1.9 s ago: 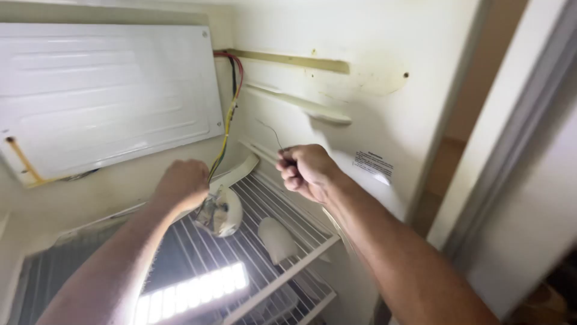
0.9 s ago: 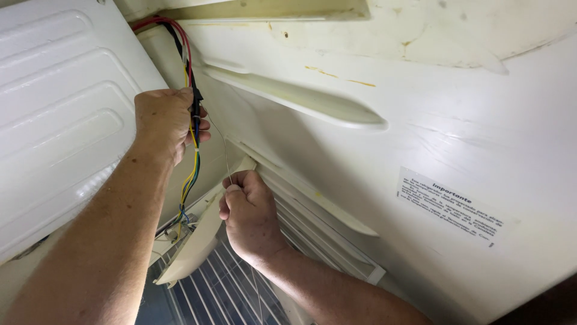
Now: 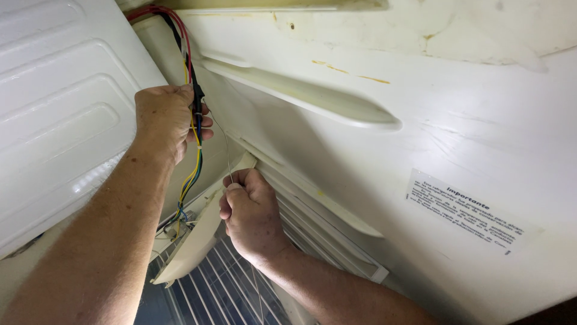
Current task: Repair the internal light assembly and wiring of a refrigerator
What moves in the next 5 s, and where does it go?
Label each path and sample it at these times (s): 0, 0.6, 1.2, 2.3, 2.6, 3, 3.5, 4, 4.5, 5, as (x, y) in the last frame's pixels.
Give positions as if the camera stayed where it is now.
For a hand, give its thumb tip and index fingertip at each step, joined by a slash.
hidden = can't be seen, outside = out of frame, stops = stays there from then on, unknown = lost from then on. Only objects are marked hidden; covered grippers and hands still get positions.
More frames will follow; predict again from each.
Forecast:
thin silver capillary tube: (233, 182) (232, 179) (219, 148) (221, 141) (229, 143) (206, 110) (167, 75) (198, 103) (206, 122) (207, 114)
multicolored wire bundle: (197, 128) (200, 130) (205, 124) (189, 116) (194, 101) (209, 80) (208, 90) (188, 104) (184, 115) (192, 108)
left hand: (191, 88)/(199, 94) (194, 87)/(200, 94) (194, 86)/(203, 94) (188, 91)/(184, 84) (181, 76)/(186, 74) (163, 33)/(150, 32) (52, 15)/(54, 4) outside/(8, 50) outside/(10, 63) (146, 84)/(156, 80)
right hand: (231, 190)/(222, 184) (231, 185)/(222, 180) (222, 153)/(212, 149) (205, 108)/(194, 113) (220, 87)/(192, 111) (207, 114)/(194, 115) (216, 106)/(187, 123) (251, 81)/(192, 111) (229, 103)/(187, 133) (215, 118)/(186, 124)

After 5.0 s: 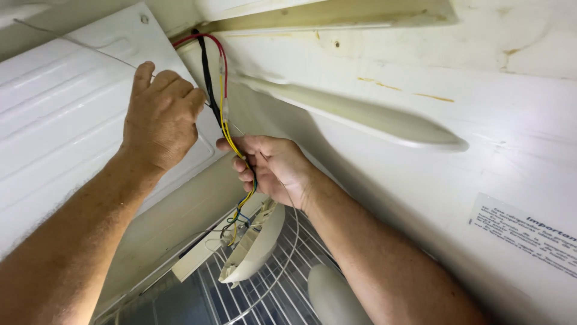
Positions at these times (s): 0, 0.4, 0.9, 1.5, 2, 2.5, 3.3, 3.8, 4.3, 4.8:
thin silver capillary tube: (240, 132) (263, 136) (250, 111) (214, 105) (267, 94) (261, 98) (244, 119) (200, 93) (166, 72) (172, 75)
multicolored wire bundle: (227, 135) (249, 132) (253, 132) (241, 134) (246, 130) (249, 133) (237, 136) (244, 134) (235, 129) (233, 133)
left hand: (185, 107)/(194, 103) (202, 76)/(205, 78) (137, 44)/(127, 51) (123, 83)/(130, 91) (208, 125)/(217, 119) (200, 116)/(209, 114) (208, 115)/(212, 110) (229, 110)/(234, 108) stops
right hand: (247, 137)/(220, 143) (270, 132)/(244, 133) (262, 146)/(248, 140) (250, 151)/(237, 140) (253, 146)/(240, 138) (262, 139)/(257, 123) (258, 144)/(249, 147) (257, 144)/(258, 136) (249, 125)/(242, 115) (237, 122)/(237, 124)

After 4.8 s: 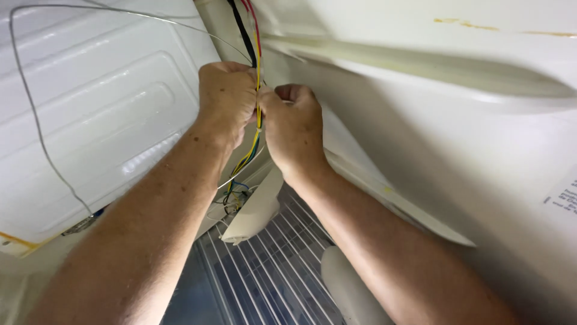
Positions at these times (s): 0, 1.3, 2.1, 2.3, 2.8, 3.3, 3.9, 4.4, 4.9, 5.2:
thin silver capillary tube: (198, 30) (217, 41) (167, 59) (172, 73) (108, 92) (118, 189) (137, 200) (390, 168) (472, 201) (444, 211)
multicolored wire bundle: (259, 104) (276, 90) (284, 101) (280, 113) (273, 106) (279, 101) (280, 112) (292, 108) (284, 95) (285, 93)
cream oval light housing: (255, 208) (255, 208) (255, 208) (255, 208) (255, 208) (270, 211) (261, 216) (249, 222) (248, 187) (242, 190)
small metal thermostat: (234, 200) (234, 200) (234, 200) (234, 200) (234, 200) (243, 200) (247, 200) (225, 192) (209, 187) (211, 188)
left hand: (256, 75)/(261, 77) (274, 76)/(273, 83) (273, 77)/(264, 87) (279, 94)/(262, 105) (334, 308)/outside (234, 216)/(235, 186) (251, 210)/(248, 189) (236, 205)/(234, 185) (211, 197)/(212, 177) (213, 196)/(210, 178)
right hand: (267, 89)/(265, 93) (288, 68)/(275, 76) (269, 109)/(272, 123) (256, 139)/(277, 140) (251, 183)/(263, 166) (287, 172)/(269, 168) (259, 176)/(249, 170) (255, 185)/(248, 176) (280, 185)/(279, 180) (288, 194)/(287, 199)

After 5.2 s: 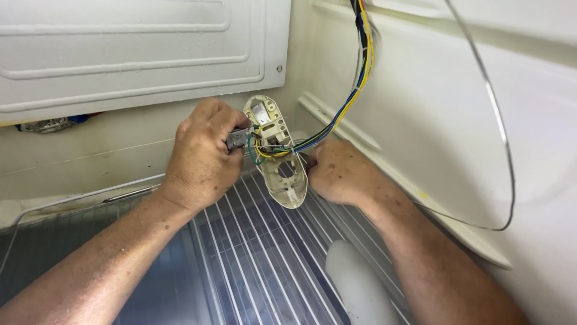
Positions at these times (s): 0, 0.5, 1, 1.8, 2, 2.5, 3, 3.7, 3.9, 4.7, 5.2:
thin silver capillary tube: (500, 229) (529, 221) (533, 222) (539, 218) (552, 215) (498, 182) (458, 163) (455, 183) (469, 180) (527, 192) (549, 203)
multicolored wire bundle: (365, 63) (371, 65) (370, 63) (370, 64) (370, 64) (364, 76) (334, 81) (336, 73) (341, 68) (327, 90) (332, 93)
cream oval light housing: (276, 152) (276, 124) (279, 124) (295, 169) (296, 173) (303, 191) (311, 195) (324, 189) stops
small metal thermostat: (239, 138) (255, 145) (274, 151) (256, 145) (252, 144) (253, 149) (262, 170) (265, 169) (256, 177) (279, 188) (293, 188)
left hand: (234, 150)/(243, 127) (252, 159)/(256, 127) (260, 167)/(278, 135) (255, 162)/(256, 130) (253, 158)/(253, 133) (269, 159)/(264, 132) (278, 162)/(277, 163) (275, 166)/(269, 162) (273, 169)/(266, 168) (286, 180)/(296, 177) (296, 194)/(300, 177)
right hand: (316, 175)/(309, 182) (271, 157)/(278, 143) (279, 160)/(282, 145) (297, 151)/(299, 142) (299, 151)/(300, 143) (293, 138)/(288, 130) (294, 134)/(287, 122) (266, 159)/(264, 142) (258, 169)/(265, 153) (290, 214)/(289, 209) (290, 216)/(292, 214)

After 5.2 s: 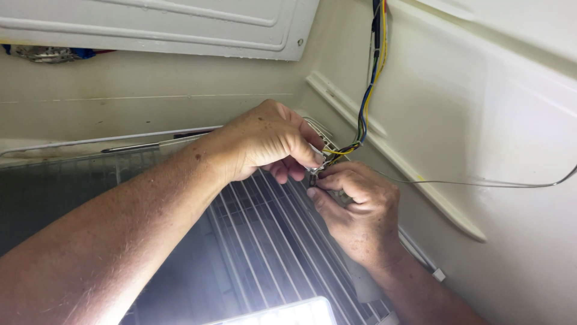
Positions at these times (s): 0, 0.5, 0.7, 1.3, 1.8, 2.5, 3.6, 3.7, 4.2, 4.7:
thin silver capillary tube: (548, 185) (547, 193) (547, 192) (549, 193) (550, 195) (546, 191) (543, 185) (543, 185) (542, 193) (543, 199)
multicolored wire bundle: (375, 72) (368, 74) (366, 75) (368, 83) (370, 88) (376, 82) (380, 88) (380, 89) (382, 90) (377, 86)
cream oval light housing: (326, 152) (326, 152) (326, 152) (326, 152) (326, 152) (326, 152) (333, 163) (334, 163) (334, 159) (340, 139)
small metal thermostat: (315, 160) (321, 161) (321, 161) (323, 166) (324, 165) (313, 158) (294, 159) (294, 160) (308, 165) (356, 179)
left hand: (322, 164)/(322, 150) (335, 159)/(325, 149) (334, 157)/(323, 148) (335, 160)/(323, 149) (337, 165)/(327, 154) (320, 154)/(322, 146) (276, 166)/(300, 153) (274, 169)/(301, 155) (289, 174)/(310, 155) (347, 191)/(340, 163)
right hand: (313, 184)/(317, 182) (317, 183)/(325, 184) (318, 182)/(325, 183) (319, 180)/(325, 183) (321, 181)/(329, 182) (377, 160)/(384, 156) (361, 174)/(355, 162) (363, 173)/(356, 160) (361, 174)/(352, 163) (358, 176)/(357, 167)

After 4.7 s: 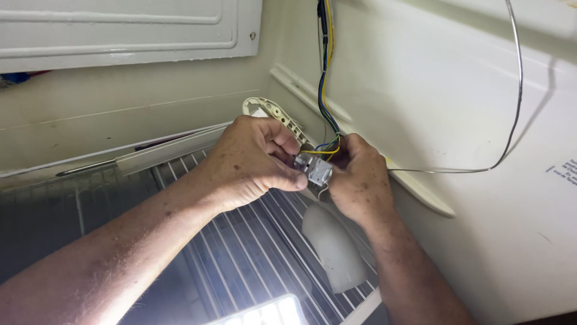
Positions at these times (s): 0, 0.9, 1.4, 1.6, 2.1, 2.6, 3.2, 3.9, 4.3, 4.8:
thin silver capillary tube: (494, 167) (491, 168) (441, 149) (439, 151) (467, 150) (470, 150) (472, 151) (474, 145) (474, 142) (471, 125)
multicolored wire bundle: (325, 70) (307, 55) (298, 50) (300, 54) (297, 62) (302, 64) (306, 61) (301, 46) (298, 41) (287, 45)
cream oval light housing: (287, 131) (286, 151) (262, 140) (259, 131) (256, 124) (257, 125) (258, 121) (264, 119) (264, 117) (253, 106)
small metal thermostat: (315, 169) (318, 127) (271, 129) (273, 141) (272, 147) (271, 148) (268, 155) (271, 149) (272, 142) (265, 134)
left hand: (305, 183)/(299, 154) (290, 144)/(271, 185) (265, 148)/(263, 139) (263, 144)/(254, 128) (264, 138)/(259, 129) (259, 153)/(261, 133) (258, 150)/(260, 131) (263, 158)/(267, 128) (265, 152)/(265, 126) (260, 136)/(259, 124)
right hand: (322, 165)/(321, 155) (318, 139)/(327, 117) (268, 137)/(278, 113) (270, 150)/(274, 127) (274, 157)/(275, 135) (274, 158)/(276, 138) (272, 168)/(271, 142) (266, 163)/(275, 137) (262, 150)/(281, 140) (270, 140)/(268, 133)

